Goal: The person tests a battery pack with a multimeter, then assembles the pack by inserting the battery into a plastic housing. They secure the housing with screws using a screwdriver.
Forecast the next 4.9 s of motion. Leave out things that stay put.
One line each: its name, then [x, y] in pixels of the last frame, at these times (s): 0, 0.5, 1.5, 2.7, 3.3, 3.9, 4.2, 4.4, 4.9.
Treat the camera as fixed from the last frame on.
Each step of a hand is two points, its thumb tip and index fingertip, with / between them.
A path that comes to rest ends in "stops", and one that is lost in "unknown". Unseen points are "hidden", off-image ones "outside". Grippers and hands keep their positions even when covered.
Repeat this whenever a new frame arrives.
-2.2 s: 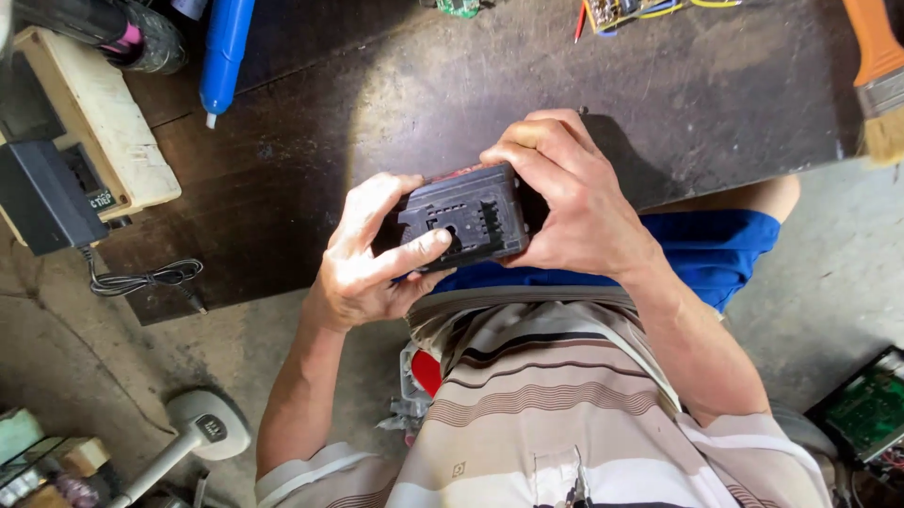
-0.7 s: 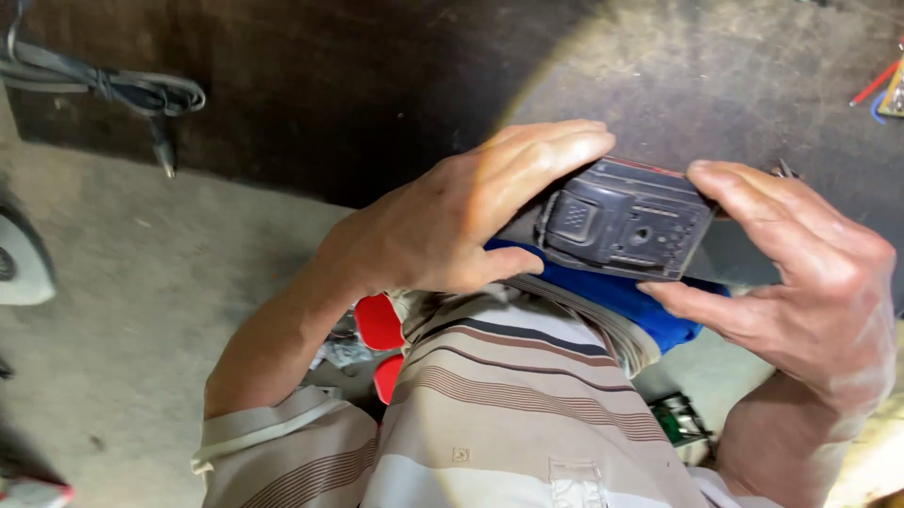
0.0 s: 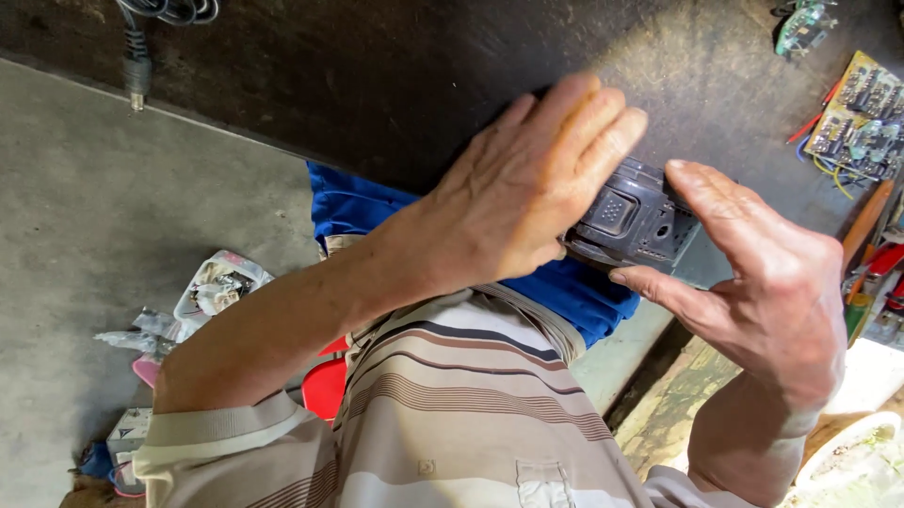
black 48V battery pack: [631, 219] [704, 227] [721, 229] [709, 238] [671, 232] [673, 288] [677, 302] [656, 283] [699, 288]
left hand: [564, 228]/[634, 115] [662, 288]/[723, 178] [688, 287]/[748, 168] [673, 309]/[736, 161] [687, 279]/[697, 159] [647, 340]/[675, 247] [653, 349]/[687, 269] [628, 335]/[642, 228] [689, 314]/[701, 242]
right hand: [615, 271]/[675, 169] [678, 281]/[755, 168] [684, 289]/[750, 173] [667, 297]/[745, 184] [669, 256]/[718, 197] [681, 327]/[693, 252] [684, 336]/[701, 276] [669, 310]/[678, 265] [657, 344]/[744, 297]

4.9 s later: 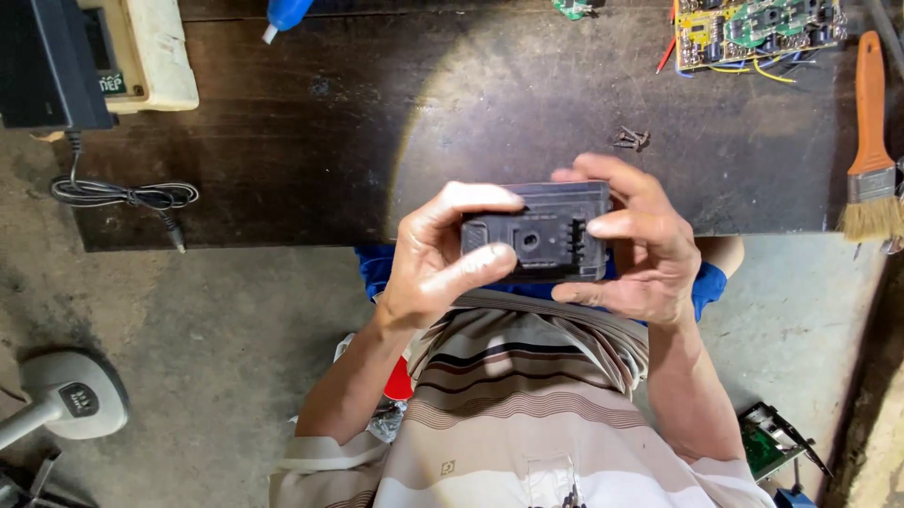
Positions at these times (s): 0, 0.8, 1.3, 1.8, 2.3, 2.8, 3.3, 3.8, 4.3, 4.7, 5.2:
black 48V battery pack: [537, 233] [516, 285] [516, 324] [514, 313] [515, 317] [516, 317] [515, 321] [514, 318] [510, 331] [513, 328] [509, 307]
left hand: [511, 258]/[512, 195] [518, 304]/[503, 226] [509, 328]/[507, 274] [508, 323]/[504, 262] [508, 320]/[505, 277] [510, 321]/[503, 271] [498, 304]/[505, 281] [498, 317]/[503, 271] [495, 309]/[502, 287] [500, 318]/[502, 279] [501, 311]/[489, 270]
right hand: [548, 296]/[593, 226] [556, 374]/[579, 291] [521, 361]/[525, 277] [519, 346]/[521, 270] [516, 336]/[521, 274] [521, 352]/[524, 274] [517, 334]/[521, 276] [520, 352]/[521, 274] [527, 312]/[518, 289] [522, 323]/[516, 286] [523, 312]/[523, 269]

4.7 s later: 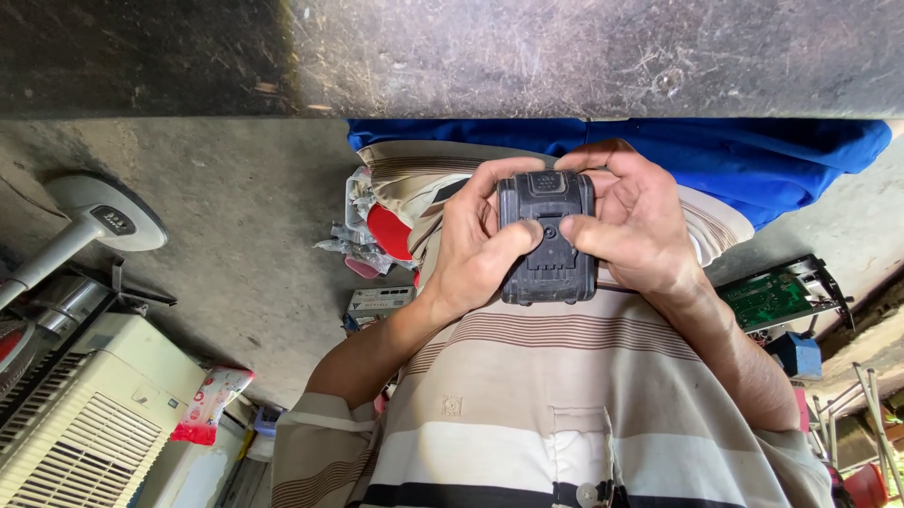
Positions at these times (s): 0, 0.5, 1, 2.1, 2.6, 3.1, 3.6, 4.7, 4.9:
black 48V battery pack: [547, 237] [544, 215] [537, 195] [562, 252] [535, 237] [553, 219] [498, 237] [579, 6] [596, 25]
small metal screw: hidden hidden hidden hidden hidden hidden outside [625, 152] [648, 138]
left hand: [528, 227]/[539, 161] [529, 227]/[518, 153] [502, 204]/[466, 145] [594, 361]/[642, 367] [550, 257]/[541, 133] [569, 230]/[569, 105] [508, 263]/[492, 92] [642, 73]/outside [652, 102]/outside
right hand: [561, 226]/[561, 165] [566, 222]/[577, 145] [566, 222]/[575, 164] [606, 248]/[591, 196] [822, 144]/[847, 119] outside outside [654, 158]/[662, 160] [674, 130]/[687, 147]

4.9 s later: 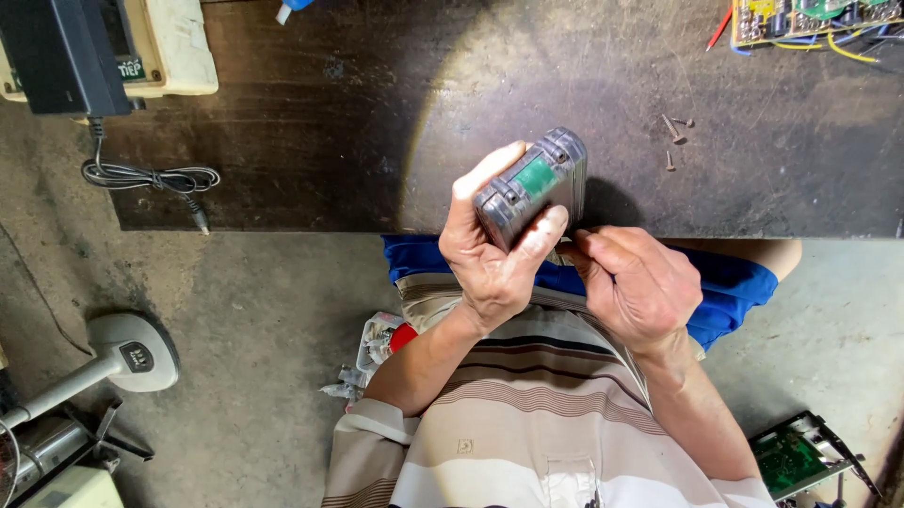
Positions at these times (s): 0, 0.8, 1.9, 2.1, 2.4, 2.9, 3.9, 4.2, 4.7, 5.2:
black 48V battery pack: [534, 188] [533, 181] [489, 145] [476, 133] [473, 136] [507, 161] [514, 175] [511, 168] [513, 170] [523, 175]
small metal screw: [571, 237] hidden [551, 207] [539, 196] [532, 202] hidden hidden hidden hidden hidden
small metal screw: [670, 161] [670, 161] [670, 161] [670, 161] [672, 152] [580, 136] [561, 137] [556, 137] [557, 142] [565, 147]
left hand: [557, 211]/[514, 156] [553, 205]/[505, 148] [500, 151]/[455, 87] [484, 131]/[446, 70] [478, 127]/[461, 72] [531, 182]/[488, 122] [542, 200]/[499, 147] [546, 189]/[494, 137] [548, 184]/[501, 136] [557, 188]/[511, 145]
right hand: [581, 234]/[587, 240] [601, 232]/[587, 228] [658, 181]/[681, 175] [671, 156]/[680, 150] [682, 156]/[684, 155] [594, 136]/[602, 139] [561, 150]/[583, 143] [561, 151]/[597, 113] [562, 149]/[573, 137] [568, 155]/[580, 140]

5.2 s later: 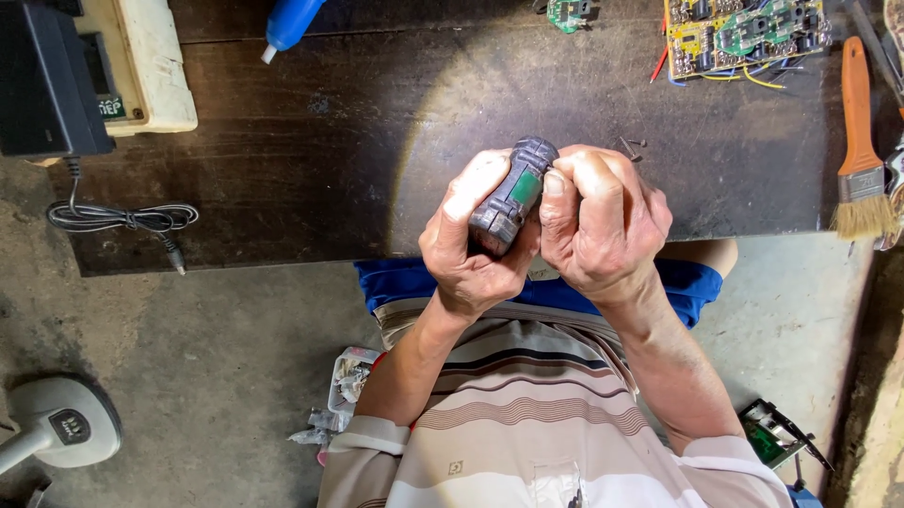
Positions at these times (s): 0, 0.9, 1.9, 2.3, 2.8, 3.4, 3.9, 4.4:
black 48V battery pack: [513, 195] [499, 171] [503, 189] [505, 191] [514, 191] [505, 185] [495, 176] [473, 191]
small metal screw: [548, 168] [530, 140] [540, 161] [541, 164] [547, 166] hidden hidden [492, 129]
small metal screw: [637, 143] [634, 135] [513, 207] [519, 212] [514, 207] [509, 201] [472, 170] [437, 141]
left hand: [543, 205]/[503, 168] [520, 190]/[481, 136] [526, 220]/[486, 162] [534, 227]/[480, 169] [541, 217]/[501, 179] [526, 199]/[486, 161] [507, 191]/[465, 141] [472, 188]/[443, 123]
right hand: [552, 175]/[559, 161] [652, 130]/[646, 133] [525, 219]/[529, 202] [516, 220]/[535, 206] [516, 208]/[539, 210] [503, 205]/[520, 198] [519, 177]/[522, 177] [546, 272]/[581, 180]

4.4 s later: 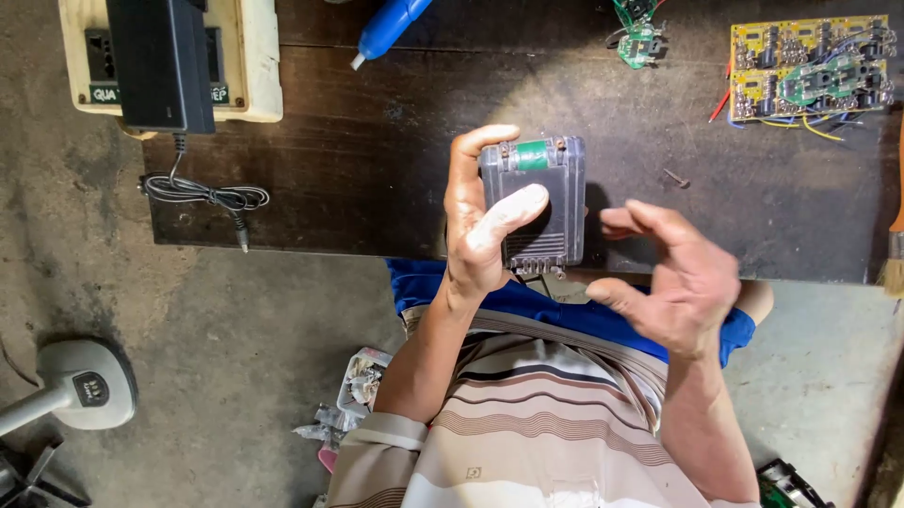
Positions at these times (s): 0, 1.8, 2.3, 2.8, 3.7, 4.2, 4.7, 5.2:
black 48V battery pack: [534, 202] [497, 367] [502, 355] [505, 340] [481, 324] [482, 320] [484, 314] [496, 296]
small metal screw: [506, 152] hidden hidden hidden [481, 336] [481, 329] [489, 321] hidden
yellow and black electric screwdriver: hidden hidden [634, 289] [636, 404] [598, 412] [593, 404] [577, 397] [635, 401]
left hand: [535, 198]/[514, 137] [503, 364]/[486, 339] [518, 363]/[500, 343] [517, 346]/[502, 327] [496, 332]/[475, 308] [495, 327]/[476, 303] [499, 321]/[483, 298] [512, 304]/[498, 285]

